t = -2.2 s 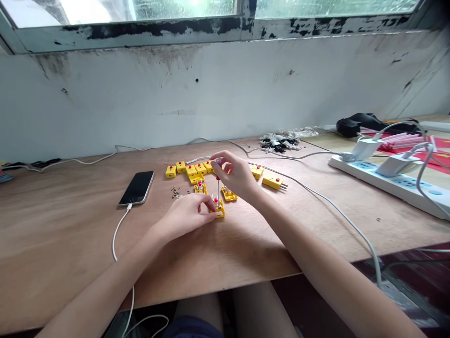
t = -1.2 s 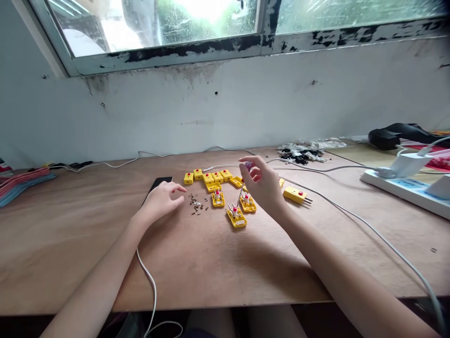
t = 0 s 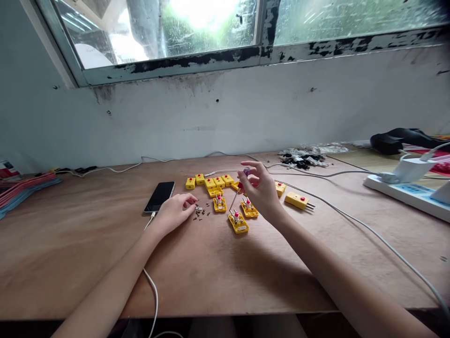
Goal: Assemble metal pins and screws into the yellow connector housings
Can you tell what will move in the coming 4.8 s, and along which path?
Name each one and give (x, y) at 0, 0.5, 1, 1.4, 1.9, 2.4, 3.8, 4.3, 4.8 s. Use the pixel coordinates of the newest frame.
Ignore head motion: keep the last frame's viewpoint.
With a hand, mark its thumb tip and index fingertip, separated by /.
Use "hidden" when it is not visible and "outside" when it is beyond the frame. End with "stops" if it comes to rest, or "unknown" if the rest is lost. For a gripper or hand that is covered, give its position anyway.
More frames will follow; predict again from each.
small screwdriver with purple and red handle: (240, 186) (233, 183) (227, 208) (228, 203) (226, 201) (232, 189) (215, 200) (216, 199) (218, 196)
left hand: (196, 205)/(197, 204) (192, 203)/(194, 203) (195, 206)/(199, 207) (208, 211)/(210, 209) (189, 202)/(191, 203) (194, 212)/(195, 209) (195, 218)/(196, 219) (195, 217)/(197, 219) (202, 217)/(199, 219)
right hand: (237, 172)/(240, 166) (232, 176)/(234, 171) (223, 189)/(223, 192) (240, 195)/(227, 193) (231, 197)/(224, 201) (232, 191)/(227, 192) (213, 196)/(215, 199) (215, 195)/(217, 198) (216, 191)/(219, 195)

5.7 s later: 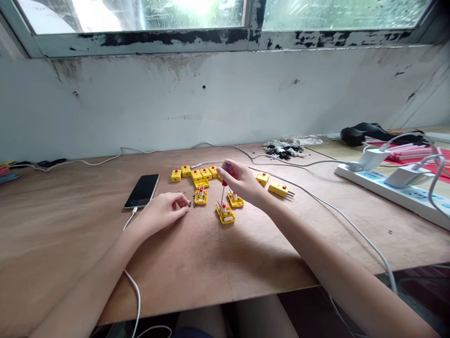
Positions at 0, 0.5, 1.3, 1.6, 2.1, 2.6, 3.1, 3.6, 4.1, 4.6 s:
small screwdriver with purple and red handle: (224, 182) (219, 183) (224, 186) (225, 183) (227, 175) (227, 173) (224, 186) (224, 191) (210, 190) (210, 190)
open yellow connector housing with pins: (225, 214) (225, 214) (225, 214) (225, 214) (225, 214) (223, 212) (225, 213) (223, 216) (214, 218) (208, 216)
left hand: (189, 208)/(188, 209) (205, 211)/(204, 214) (210, 218)/(210, 218) (211, 219)/(212, 218) (211, 213)/(212, 213) (219, 225)/(222, 225) (221, 228)/(225, 229) (212, 221)/(215, 222) (211, 221)/(212, 221) (201, 211)/(204, 212)
right hand: (215, 168)/(226, 178) (213, 167)/(223, 178) (213, 173)/(225, 182) (215, 168)/(226, 179) (222, 159)/(231, 171) (224, 162)/(230, 166) (226, 186)/(226, 185) (225, 205)/(219, 208) (221, 211)/(219, 208) (220, 211)/(216, 212)

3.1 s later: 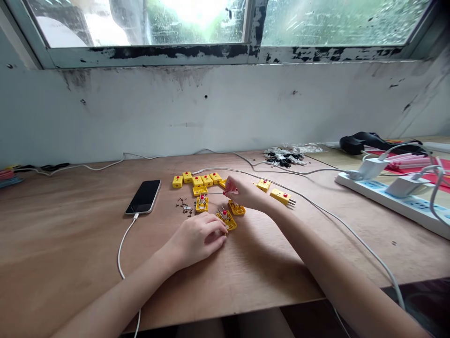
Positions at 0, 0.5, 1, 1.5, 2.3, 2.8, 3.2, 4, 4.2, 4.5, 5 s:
small screwdriver with purple and red handle: (226, 192) (226, 198) (212, 197) stops
open yellow connector housing with pins: (226, 221) (224, 223) (215, 225) (209, 223) stops
left hand: (223, 236)/(227, 237) (214, 229)/(216, 229) (213, 228)/(214, 228) (202, 218)/(205, 219) (202, 216)/(206, 215) (204, 222)/(207, 219) (205, 222)/(209, 221) (201, 221)/(206, 222) (203, 221)/(209, 221) (199, 222)/(206, 222) (199, 222)/(207, 224)
right hand: (227, 193)/(227, 191) (226, 213)/(220, 215) (223, 219)/(220, 215) (221, 218)/(217, 219) (219, 219)/(216, 219) (220, 219)/(215, 220) (220, 219)/(214, 218) (223, 219)/(214, 218) (222, 220)/(214, 218) (224, 220)/(214, 220) (222, 220)/(215, 222)

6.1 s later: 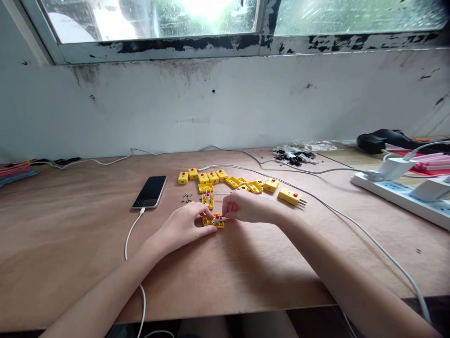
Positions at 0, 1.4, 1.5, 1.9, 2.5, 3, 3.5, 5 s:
small screwdriver with purple and red handle: (221, 194) (221, 194) (221, 194) (221, 194) (221, 194) (221, 194) (232, 194) (214, 194)
left hand: (216, 227)/(213, 222) (215, 227)/(213, 222) (215, 226)/(213, 221) (212, 219)/(210, 207) (203, 214)/(203, 217) (217, 223)/(216, 224) (221, 224)/(218, 227) (190, 213)/(192, 214)
right hand: (230, 218)/(225, 218) (231, 215)/(230, 220) (229, 217)/(229, 219) (230, 214)/(221, 210) (227, 213)/(215, 214) (242, 190)/(240, 190) (250, 197)/(237, 193) (223, 184)/(221, 186)

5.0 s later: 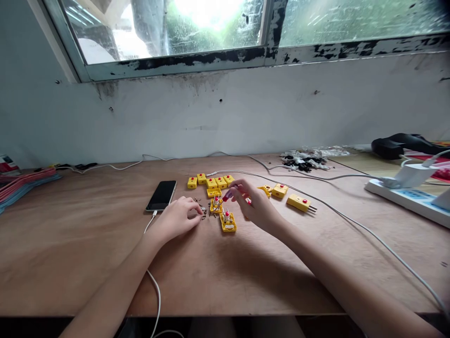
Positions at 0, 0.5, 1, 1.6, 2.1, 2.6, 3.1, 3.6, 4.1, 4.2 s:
small screwdriver with purple and red handle: (224, 198) (222, 198) (221, 199) (221, 197) (240, 197) (239, 198) (238, 198) (237, 200) (234, 200) (233, 199)
left hand: (200, 216)/(202, 218) (202, 215)/(204, 219) (203, 215)/(205, 218) (204, 212)/(205, 216) (221, 214)/(221, 217) (225, 222)/(225, 225) (223, 222)/(224, 225) (227, 225)/(226, 228) stops
right hand: (232, 189)/(230, 191) (230, 190)/(228, 191) (229, 191)/(227, 191) (229, 190)/(228, 190) (238, 182)/(237, 177) (235, 185)/(231, 181) (234, 186)/(230, 180) (232, 188)/(226, 183) (235, 189)/(222, 178) (234, 189)/(222, 178)

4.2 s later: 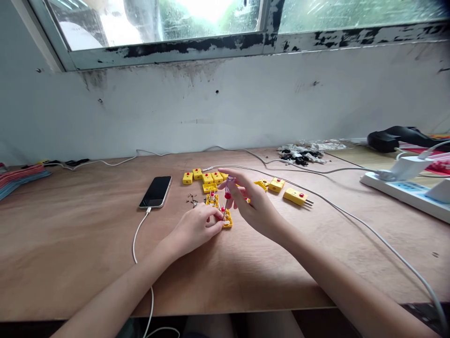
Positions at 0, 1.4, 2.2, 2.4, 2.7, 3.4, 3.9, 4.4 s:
right hand: (229, 185)/(217, 173) (224, 183)/(225, 178) (222, 187)/(227, 184) (226, 187)/(222, 183) (224, 191)/(223, 189) (225, 187)/(225, 184) (225, 185)/(222, 181) (223, 188)/(218, 182)

